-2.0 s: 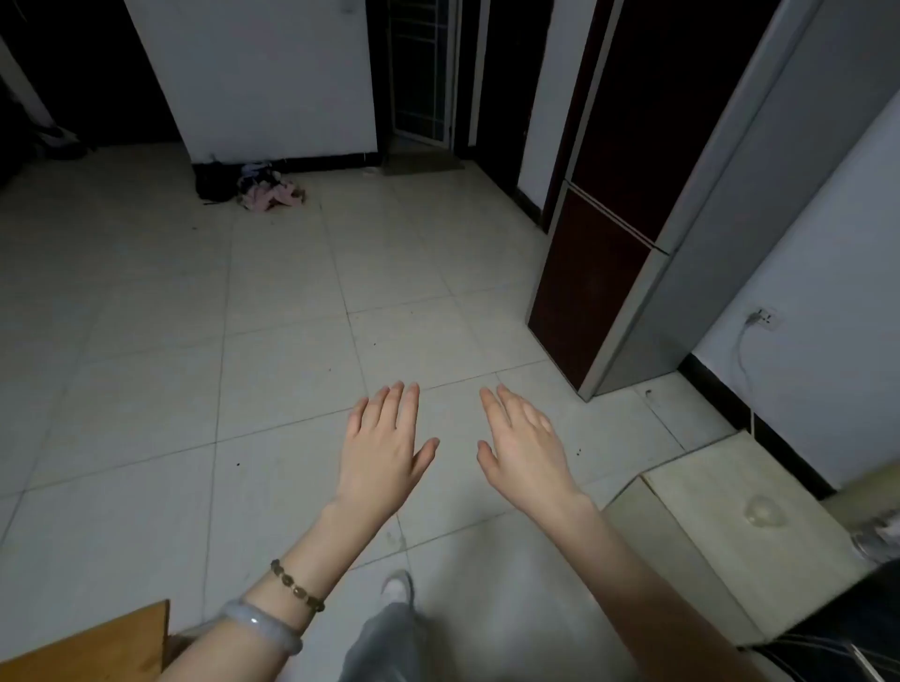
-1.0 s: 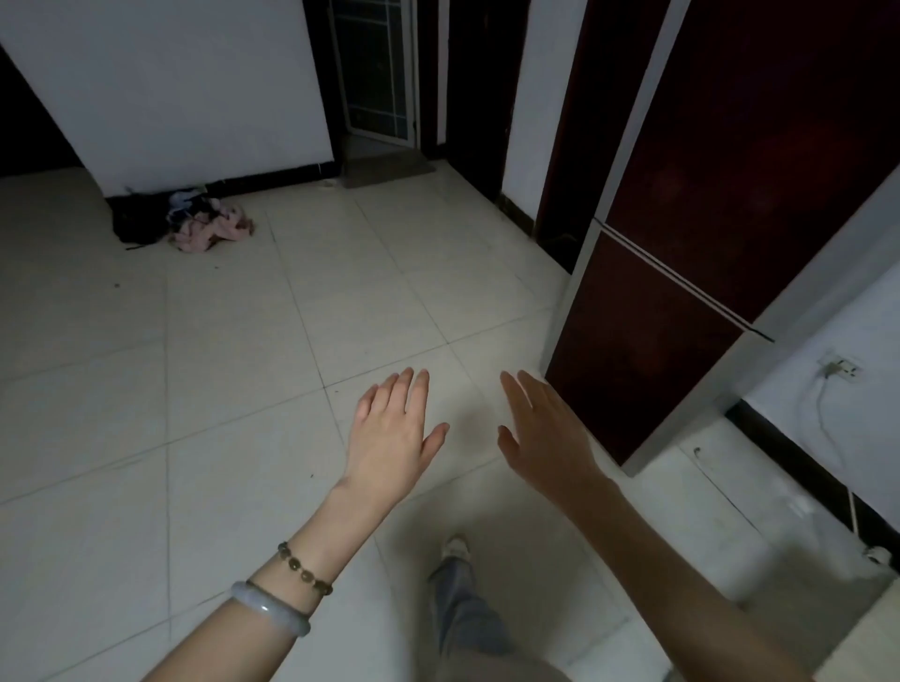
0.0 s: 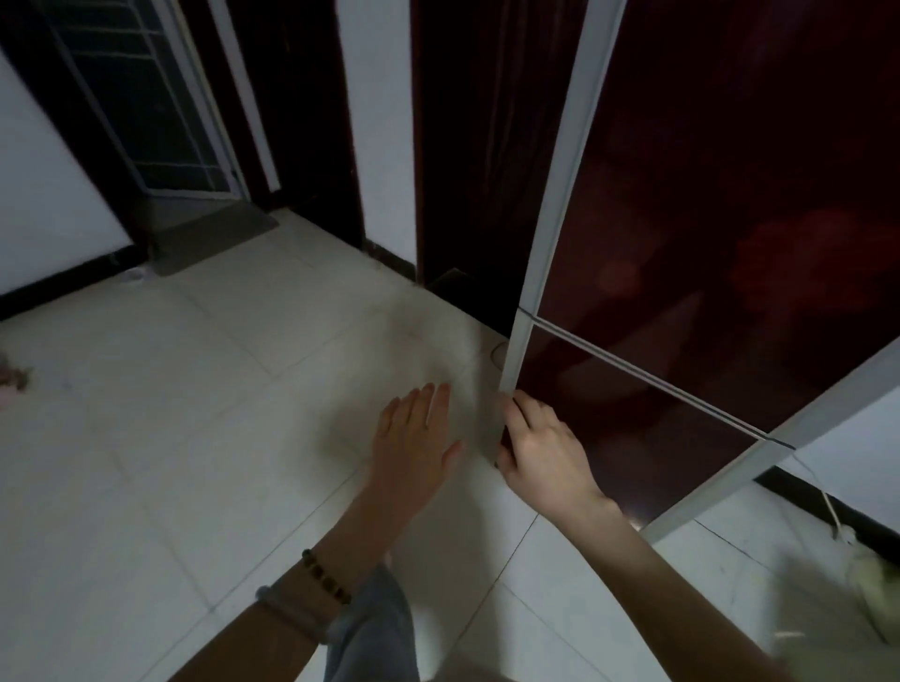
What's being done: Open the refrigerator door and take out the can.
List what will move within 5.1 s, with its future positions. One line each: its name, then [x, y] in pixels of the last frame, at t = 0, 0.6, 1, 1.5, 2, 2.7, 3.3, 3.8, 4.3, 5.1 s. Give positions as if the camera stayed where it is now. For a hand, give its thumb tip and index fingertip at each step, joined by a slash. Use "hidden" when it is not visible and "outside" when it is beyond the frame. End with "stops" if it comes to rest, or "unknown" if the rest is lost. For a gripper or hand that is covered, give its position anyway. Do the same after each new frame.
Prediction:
dark red upper refrigerator door: [724, 197] [724, 197] [724, 197] [724, 197] [724, 197] [854, 71] [778, 130] [796, 216] outside outside
left hand: [454, 454]/[433, 397] [444, 304]/[444, 261] [461, 292]/[466, 254] [520, 167]/[520, 125] [584, 74]/[587, 35] [577, 80]/[575, 64] [514, 150]/[555, 94] [519, 247]/[568, 178] [603, 415]/[706, 363] outside
right hand: [503, 459]/[504, 402] [474, 325]/[497, 286] [484, 318]/[511, 277] [553, 206]/[579, 158] [599, 139]/[624, 67] [584, 142]/[610, 63] [517, 190]/[595, 130] [543, 273]/[628, 216] [719, 509]/[780, 434] outside

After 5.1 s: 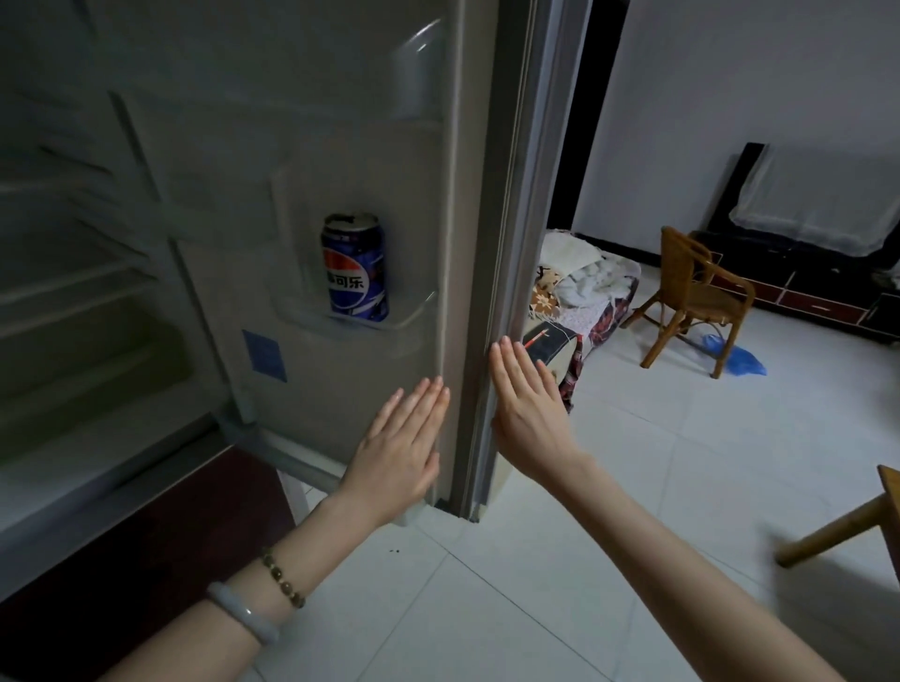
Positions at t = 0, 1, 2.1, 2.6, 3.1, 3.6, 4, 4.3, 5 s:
dark red upper refrigerator door: [359, 253] [345, 196] [336, 199] stops
blue Pepsi can: [354, 267] [354, 267] [354, 267] [354, 267] [443, 185] [455, 151] [469, 242] [471, 281] [556, 283]
left hand: [439, 450]/[441, 389] [480, 323]/[482, 280] [497, 287]/[493, 271] [435, 200]/[395, 176] [446, 208]/[419, 195] [457, 181]/[429, 159] [477, 267]/[449, 239] [478, 305]/[456, 272] [586, 284]/[535, 266]
right hand: [505, 411]/[497, 343] [503, 298]/[503, 260] [499, 244]/[489, 244] [445, 214]/[441, 187] [450, 214]/[431, 202] [473, 203]/[448, 154] [506, 281]/[477, 244] [512, 311]/[483, 277] [585, 291]/[566, 262]

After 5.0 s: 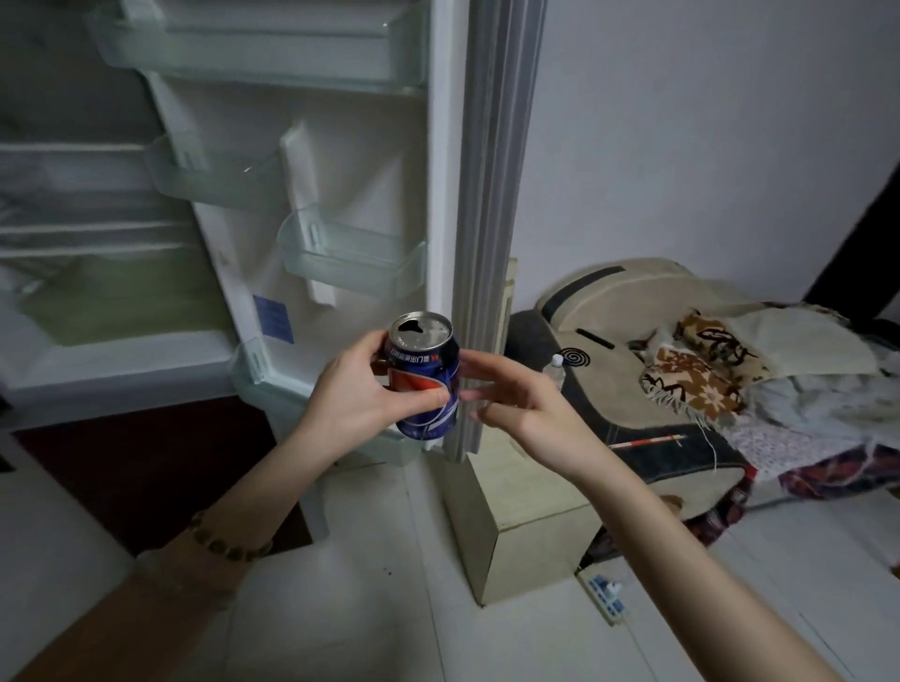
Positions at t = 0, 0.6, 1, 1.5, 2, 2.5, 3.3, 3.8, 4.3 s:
dark red upper refrigerator door: [337, 197] [337, 197] [337, 197] [350, 204] [329, 225] [190, 266] outside outside outside
blue Pepsi can: [422, 375] [427, 400] [387, 372] [349, 378] [282, 411] [81, 524] outside outside outside
left hand: [450, 398]/[416, 339] [476, 425]/[425, 362] [436, 392]/[388, 336] [392, 400]/[337, 337] [320, 439]/[275, 380] [136, 550]/[39, 495] outside outside outside
right hand: [485, 410]/[456, 350] [509, 423]/[473, 365] [522, 299]/[526, 264] [481, 317]/[497, 271] [442, 383]/[457, 301] [290, 461]/[243, 396] outside outside outside

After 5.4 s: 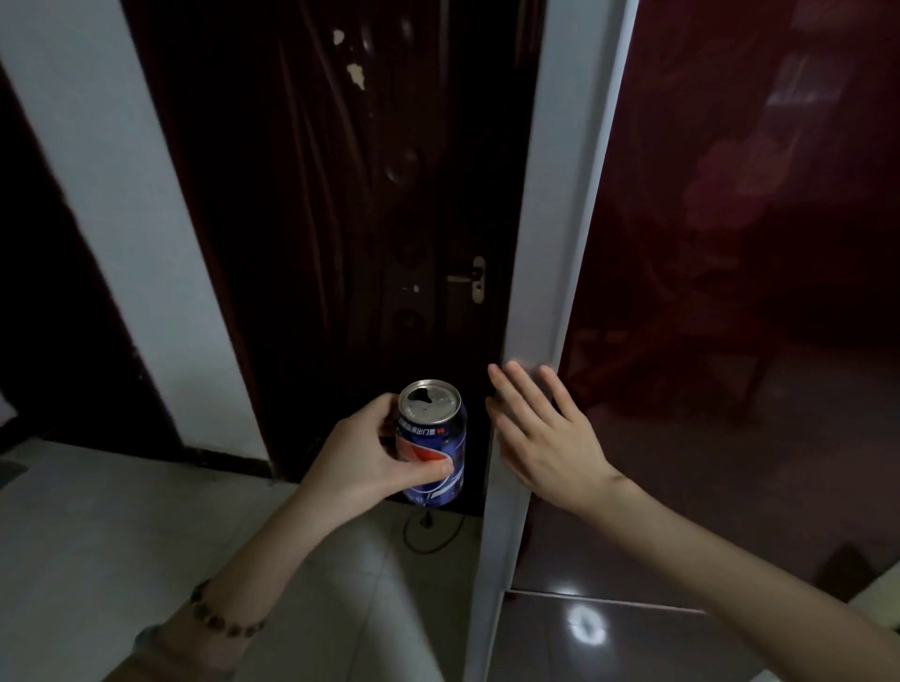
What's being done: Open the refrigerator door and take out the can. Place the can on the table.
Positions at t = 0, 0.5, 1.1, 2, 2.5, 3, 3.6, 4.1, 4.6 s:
dark red upper refrigerator door: [717, 302] [766, 325] [879, 645] stops
blue Pepsi can: [430, 443] [439, 410] [550, 512] hidden hidden hidden hidden hidden hidden
left hand: [454, 472]/[434, 409] [442, 439]/[450, 382] [540, 557]/[574, 480] unknown
right hand: [506, 433]/[497, 394] [506, 417]/[500, 388] [575, 595]/[557, 569] unknown

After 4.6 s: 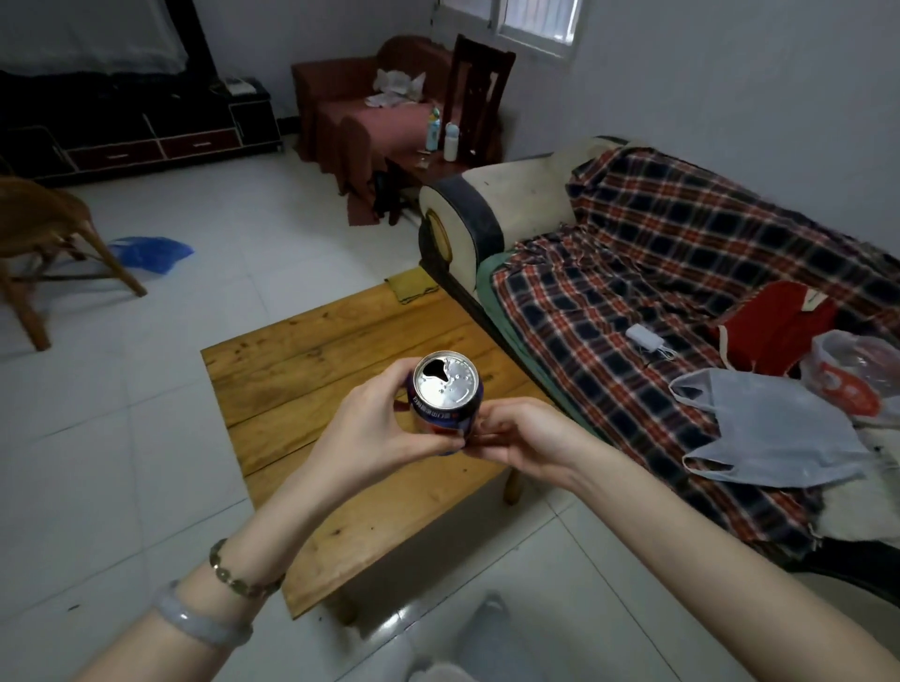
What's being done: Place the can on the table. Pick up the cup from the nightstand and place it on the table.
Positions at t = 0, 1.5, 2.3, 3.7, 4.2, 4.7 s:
blue Pepsi can: [444, 397] [381, 393] [381, 374] hidden hidden hidden
left hand: [468, 442]/[444, 359] [398, 392]/[372, 378] [375, 393]/[340, 381] outside unknown
right hand: [482, 435]/[451, 422] [401, 393]/[394, 396] [409, 360]/[396, 356] outside unknown

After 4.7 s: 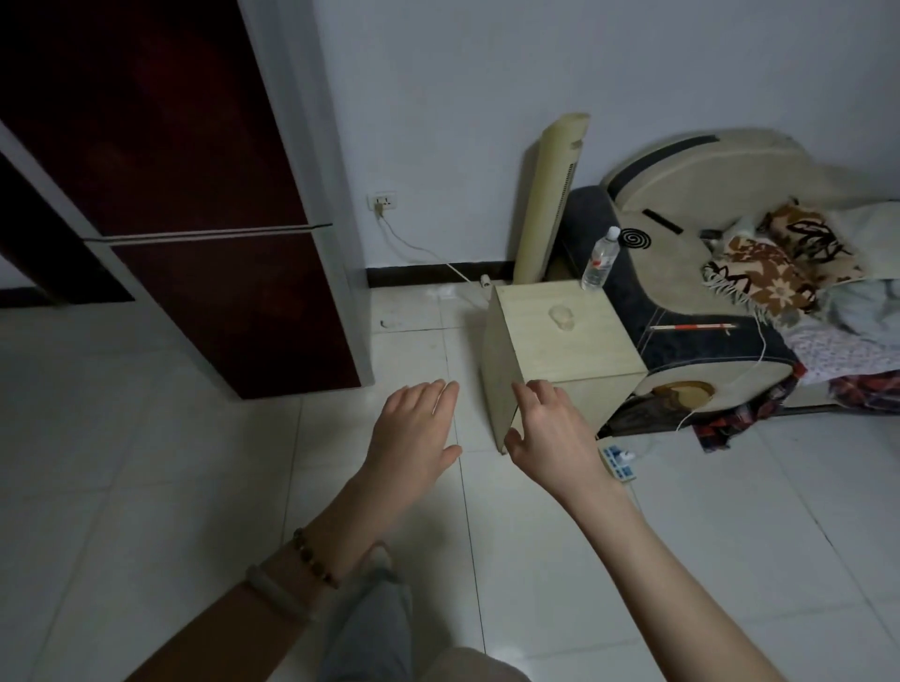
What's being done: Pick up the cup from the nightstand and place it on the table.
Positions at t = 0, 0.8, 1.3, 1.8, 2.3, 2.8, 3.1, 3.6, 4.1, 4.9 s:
clear plastic cup: [562, 318] [562, 318] [562, 318] [562, 318] [562, 318] [563, 324] [567, 316] [603, 257] [625, 251] [534, 550]
left hand: [451, 475]/[443, 402] [448, 277]/[459, 239] [520, 226]/[535, 198] [550, 235]/[564, 219] [560, 275]/[577, 265] [557, 319]/[575, 311] [564, 311]/[576, 306] [589, 249]/[613, 241] [602, 232]/[643, 230] [489, 489]/[550, 535]
right hand: [516, 428]/[517, 388] [483, 264]/[496, 247] [540, 246]/[556, 233] [578, 259]/[599, 253] [576, 297]/[592, 301] [565, 330]/[576, 326] [569, 320]/[580, 313] [598, 259]/[615, 250] [604, 262]/[637, 247] [455, 532]/[501, 530]

